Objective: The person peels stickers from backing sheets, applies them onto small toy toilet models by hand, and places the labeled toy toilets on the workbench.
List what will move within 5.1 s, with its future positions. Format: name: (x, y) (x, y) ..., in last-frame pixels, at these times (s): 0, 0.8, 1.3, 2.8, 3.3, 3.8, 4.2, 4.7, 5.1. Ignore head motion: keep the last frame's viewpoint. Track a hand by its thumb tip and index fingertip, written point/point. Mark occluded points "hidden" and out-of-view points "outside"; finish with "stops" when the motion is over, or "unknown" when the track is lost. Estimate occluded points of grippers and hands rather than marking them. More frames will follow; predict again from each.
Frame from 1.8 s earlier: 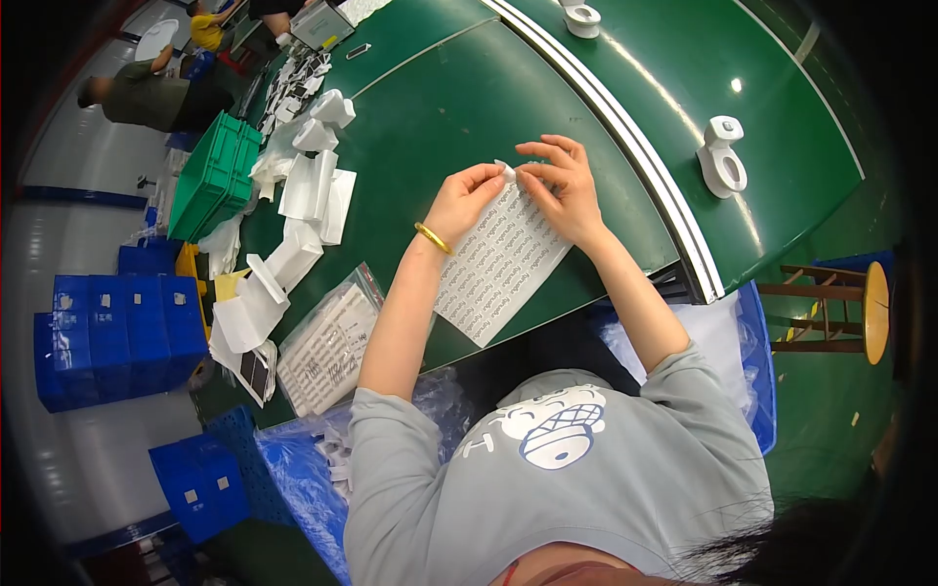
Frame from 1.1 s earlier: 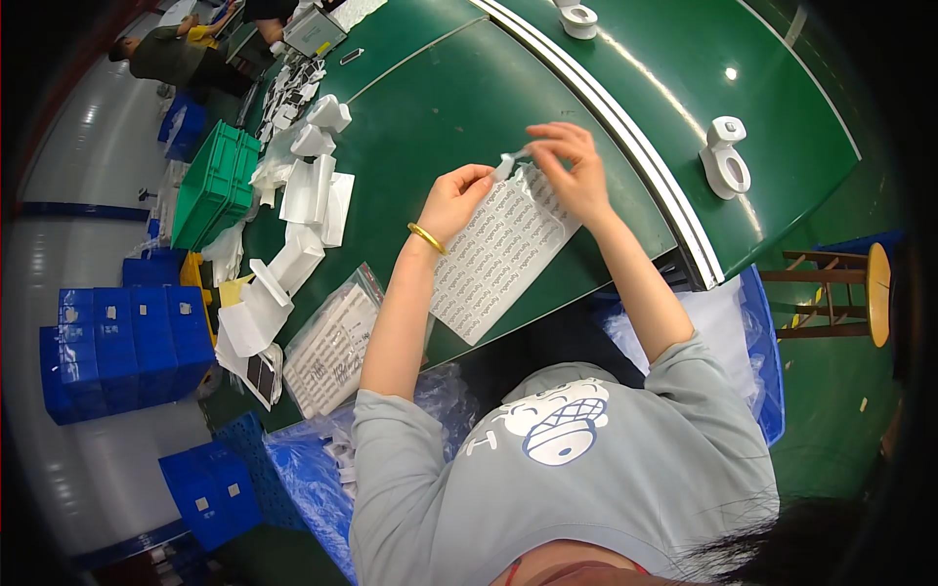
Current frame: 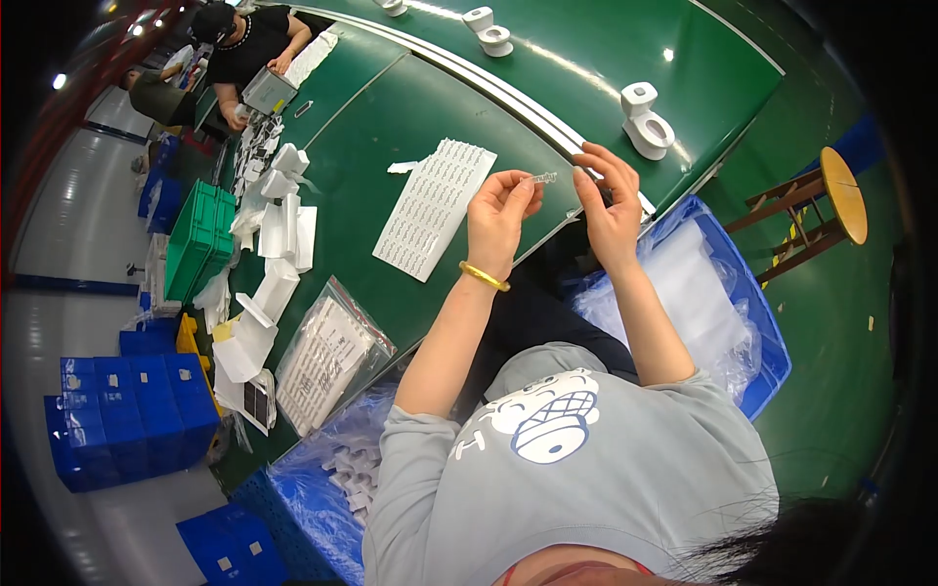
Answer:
white sticker backing sheet: (434, 208) (434, 208) (434, 208) (434, 208) (434, 208) (434, 208) (437, 209) (430, 227) (429, 227)
white toy toilet: (645, 122) (656, 141) (527, 336) (509, 373) (490, 371) (416, 330) (370, 305) stops
small clear logo sticker: (542, 179) (714, 171) (523, 285) (473, 352) (464, 352) hidden hidden hidden hidden
left hand: (525, 181)/(532, 180) (657, 126)/(651, 93) (494, 305)/(495, 279) (472, 360)/(461, 334) (473, 348)/(459, 333) (395, 330)/(371, 289) (365, 277)/(345, 251) (492, 216)/(483, 192) (492, 216)/(484, 193)
right hand: (576, 175)/(575, 165) (726, 183)/(723, 177) (545, 280)/(536, 278) (491, 346)/(488, 340) (486, 404)/(472, 322) (471, 247)/(464, 220) (489, 152)/(495, 142) (508, 186)/(514, 181) (502, 188)/(505, 185)

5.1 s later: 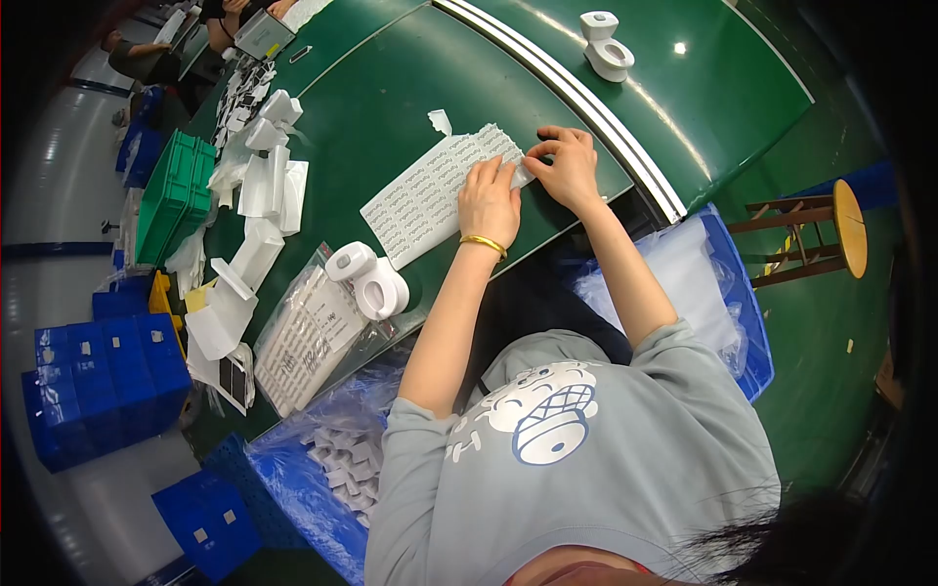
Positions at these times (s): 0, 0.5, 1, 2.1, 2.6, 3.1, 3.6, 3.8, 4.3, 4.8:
white toy toilet: (605, 47) (605, 47) (605, 47) (493, 234) (487, 369) (488, 373) (487, 374) (487, 374) (488, 373) (480, 366)
small clear logo sticker: hidden (520, 167) (515, 166) (561, 174) (487, 321) (480, 350) (478, 352) (477, 351) (476, 350) (468, 343)
right hand: (530, 162)/(533, 159) (530, 164)/(533, 156) (524, 166)/(526, 162) (497, 277)/(565, 183) (512, 313)/(504, 313) (498, 341)/(493, 342) (494, 344)/(488, 343) (492, 344)/(487, 343) (506, 324)/(495, 306) (496, 411)/(481, 314)

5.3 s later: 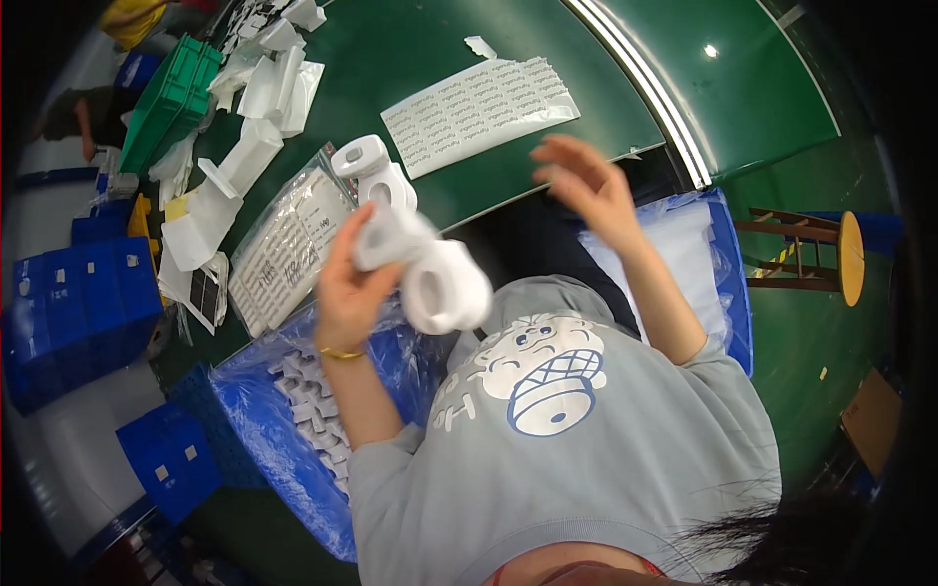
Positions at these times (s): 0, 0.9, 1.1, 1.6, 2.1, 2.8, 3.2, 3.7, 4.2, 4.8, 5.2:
white toy toilet: (425, 270) (312, 211) stops
white toy toilet: outside outside outside outside outside (564, 32) (515, 201) (485, 292) (490, 299) stops
small clear logo sticker: hidden hidden hidden outside outside (643, 2) (587, 132) (514, 217) (479, 270) (473, 280) (474, 279)
left hand: (399, 264)/(371, 207) (515, 148)/(511, 120) (553, 116)/(539, 83) (554, 121)/(532, 82) (555, 119)/(534, 81) (532, 67)/(486, 33) (498, 196)/(474, 164) (463, 272)/(459, 239) (448, 270)/(458, 244) (442, 270)/(457, 248) (461, 280)/(456, 248)
right hand: (550, 184)/(548, 140) (567, 96)/(571, 94) (567, 97)/(571, 94) (618, 6)/outside outside (567, 70)/(647, 17) (515, 251)/(591, 151) (549, 211)/(537, 201) (504, 255)/(494, 258) (494, 269)/(488, 269) (492, 273)/(486, 270)

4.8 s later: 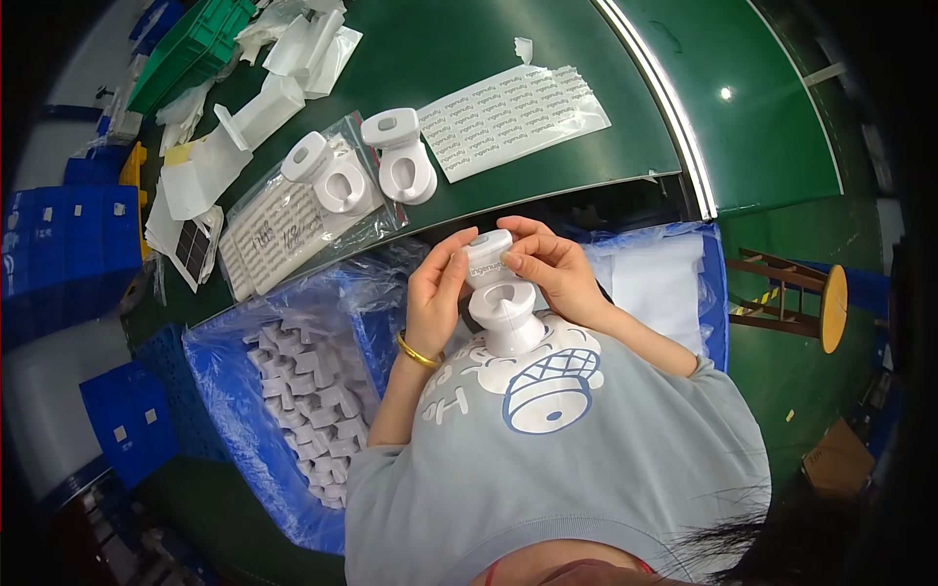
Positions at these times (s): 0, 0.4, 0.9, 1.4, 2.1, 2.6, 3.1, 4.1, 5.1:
white toy toilet: (501, 292) (499, 292) (499, 292) (492, 285) (437, 272) (273, 212) stops
white toy toilet: outside outside outside outside outside outside outside outside (602, 34)
small clear logo sticker: hidden hidden hidden hidden hidden hidden hidden outside (682, 22)
left hand: (461, 253)/(476, 234) (478, 266)/(476, 234) (483, 267)/(478, 234) (493, 260)/(475, 236) (409, 262)/(379, 207) (254, 215)/(235, 184) (578, 139)/(570, 110) (587, 121)/(572, 78) (579, 68)/(527, 22)
right hand: (513, 261)/(506, 259) (510, 264)/(504, 261) (515, 262)/(508, 258) (504, 344)/(500, 229) (536, 252)/(523, 173) (589, 94)/(594, 91) (595, 98)/(595, 95) outside (602, 81)/(685, 31)

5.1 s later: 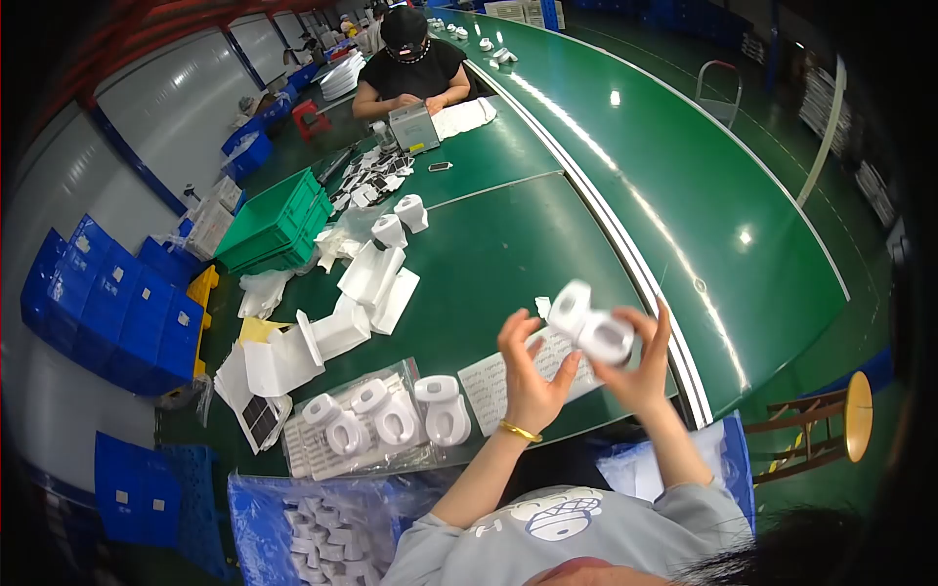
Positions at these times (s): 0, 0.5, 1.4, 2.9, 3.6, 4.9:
white toy toilet: (337, 425) (337, 425) (337, 425) (337, 425) (337, 425) outside
white toy toilet: (592, 325) (519, 496) (517, 519) (506, 512) (407, 510) outside
small clear logo sticker: (661, 283) (597, 405) (508, 504) (501, 493) hidden hidden
left hand: (576, 354)/(537, 318) (502, 475)/(503, 453) (488, 491)/(505, 477) (514, 494)/(501, 474) (379, 496)/(379, 466) outside
right hand: (595, 357)/(661, 295) (595, 452)/(607, 414) (526, 500)/(522, 497) (509, 554)/(520, 475) (513, 533)/(497, 466) (509, 515)/(505, 493)

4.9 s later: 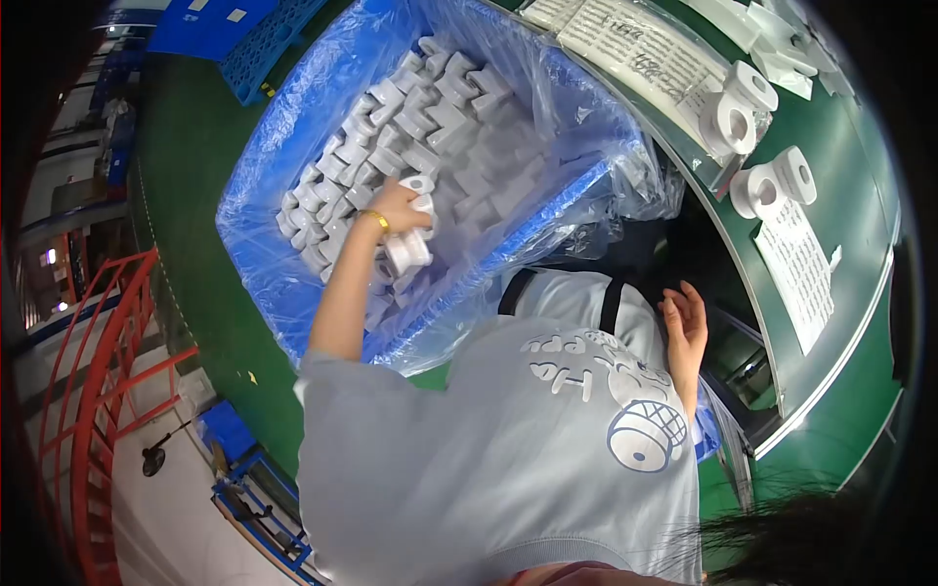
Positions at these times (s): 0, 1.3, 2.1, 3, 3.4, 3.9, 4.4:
white toy toilet: (739, 110) (739, 110) (739, 110) (705, 72) (456, 171) hidden hidden
white toy toilet: (416, 198) (427, 236) hidden hidden hidden hidden hidden
left hand: (429, 228)/(423, 211) (416, 248)/(427, 257) (450, 240)/(440, 210) (723, 60)/(707, 12) (470, 164)/(463, 137) (505, 96)/(496, 77) (797, 195)/(810, 171)
right hand: (668, 305)/(681, 283) (661, 317)/(671, 303) (663, 323)/(676, 308) (678, 328)/(686, 317) stops

